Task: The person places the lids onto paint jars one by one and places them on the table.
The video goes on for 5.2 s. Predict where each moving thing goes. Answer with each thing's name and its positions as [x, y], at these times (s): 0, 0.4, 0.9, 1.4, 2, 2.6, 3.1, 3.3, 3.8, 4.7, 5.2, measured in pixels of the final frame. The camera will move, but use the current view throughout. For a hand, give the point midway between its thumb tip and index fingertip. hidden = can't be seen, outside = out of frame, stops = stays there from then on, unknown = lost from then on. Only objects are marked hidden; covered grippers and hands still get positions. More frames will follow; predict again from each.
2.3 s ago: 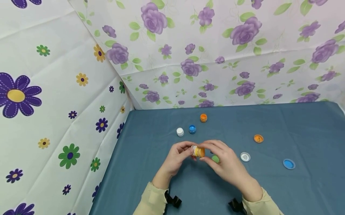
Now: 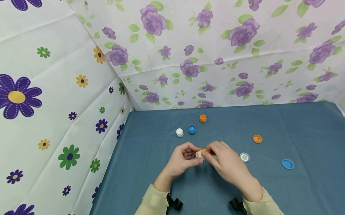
yellow-orange paint jar with lid: [201, 154] [199, 151] [201, 154] [202, 153] [201, 151] [205, 159] stops
left hand: [199, 154] [196, 150] [197, 154] [201, 155] [201, 150] [204, 159] [205, 161] [204, 160] [204, 160] [174, 131] [178, 132]
right hand: [200, 153] [199, 149] [198, 152] [201, 152] [216, 135] [241, 138] [248, 141] [249, 141] [247, 143] [269, 138] [266, 143]

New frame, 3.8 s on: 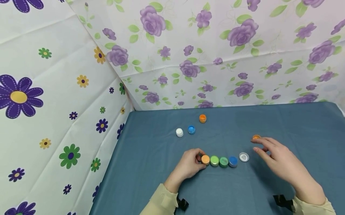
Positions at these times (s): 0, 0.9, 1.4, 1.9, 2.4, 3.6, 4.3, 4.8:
white paint jar: [180, 133] [180, 133] [179, 132] [177, 135] [180, 139] [184, 143] [185, 143] [191, 145]
white jar lid: [244, 157] [244, 157] [244, 157] [244, 157] [244, 157] [245, 157] [247, 147] [229, 146]
left hand: [203, 160] [174, 131] [178, 131] [177, 135] [180, 137] [184, 142] [184, 142] [189, 143]
right hand: [247, 143] [268, 138] [265, 143] [255, 147] [243, 151] [237, 157] [240, 145] [224, 147]

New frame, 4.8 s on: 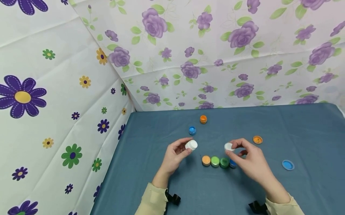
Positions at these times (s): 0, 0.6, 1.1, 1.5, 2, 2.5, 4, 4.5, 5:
white paint jar: [191, 145] [198, 150] [199, 152] [199, 153] stops
white jar lid: [229, 147] [211, 150] [205, 152] [205, 153] stops
left hand: [190, 144] [195, 149] [198, 151] [198, 152] [200, 156] [199, 153] stops
right hand: [224, 147] [206, 149] [201, 152] [201, 153] [204, 157] [206, 148] [203, 150] [201, 154] [208, 158]

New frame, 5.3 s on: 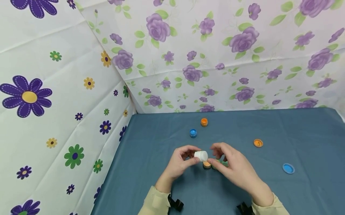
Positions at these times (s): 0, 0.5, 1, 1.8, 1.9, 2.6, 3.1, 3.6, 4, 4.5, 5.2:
white paint jar: [199, 156] [201, 157] [199, 156] [199, 158] [200, 158] [198, 156] [197, 158] [203, 175] [208, 177] stops
white jar lid: [204, 156] [206, 158] [203, 155] [205, 158] [205, 158] [198, 154] [195, 156] [203, 173] [207, 176] stops
left hand: [198, 154] [199, 156] [198, 154] [198, 157] [199, 157] [201, 155] [198, 157] [204, 175] [207, 180] [207, 178] [205, 177]
right hand: [206, 154] [202, 158] [207, 154] [200, 158] [200, 158] [220, 142] [240, 144] [236, 149] [234, 149] [232, 153] [232, 153]

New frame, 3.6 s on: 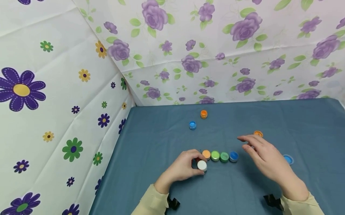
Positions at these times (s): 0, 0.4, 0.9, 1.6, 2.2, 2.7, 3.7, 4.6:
light blue paint jar: [192, 125] [192, 125] [192, 125] [192, 125] [192, 125] [192, 125] [192, 125] [193, 136]
light blue jar lid: [288, 159] [288, 159] [288, 159] [288, 159] [288, 159] [288, 159] [290, 159] [272, 144]
left hand: [203, 166] [206, 171] [206, 170] [204, 168] [187, 138] [188, 125] [190, 126] [194, 136]
right hand: [235, 141] [233, 141] [231, 144] [231, 145] [269, 144] [282, 157] [282, 159] [263, 142]

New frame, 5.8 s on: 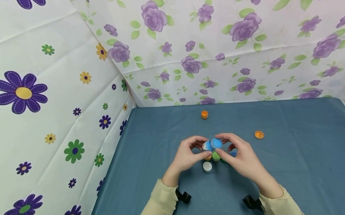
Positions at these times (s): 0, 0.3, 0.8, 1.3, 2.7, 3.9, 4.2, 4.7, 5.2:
right hand: [212, 141] [209, 142] [209, 145] [212, 152] [213, 148] [212, 142] [211, 147] [211, 146] [209, 144]

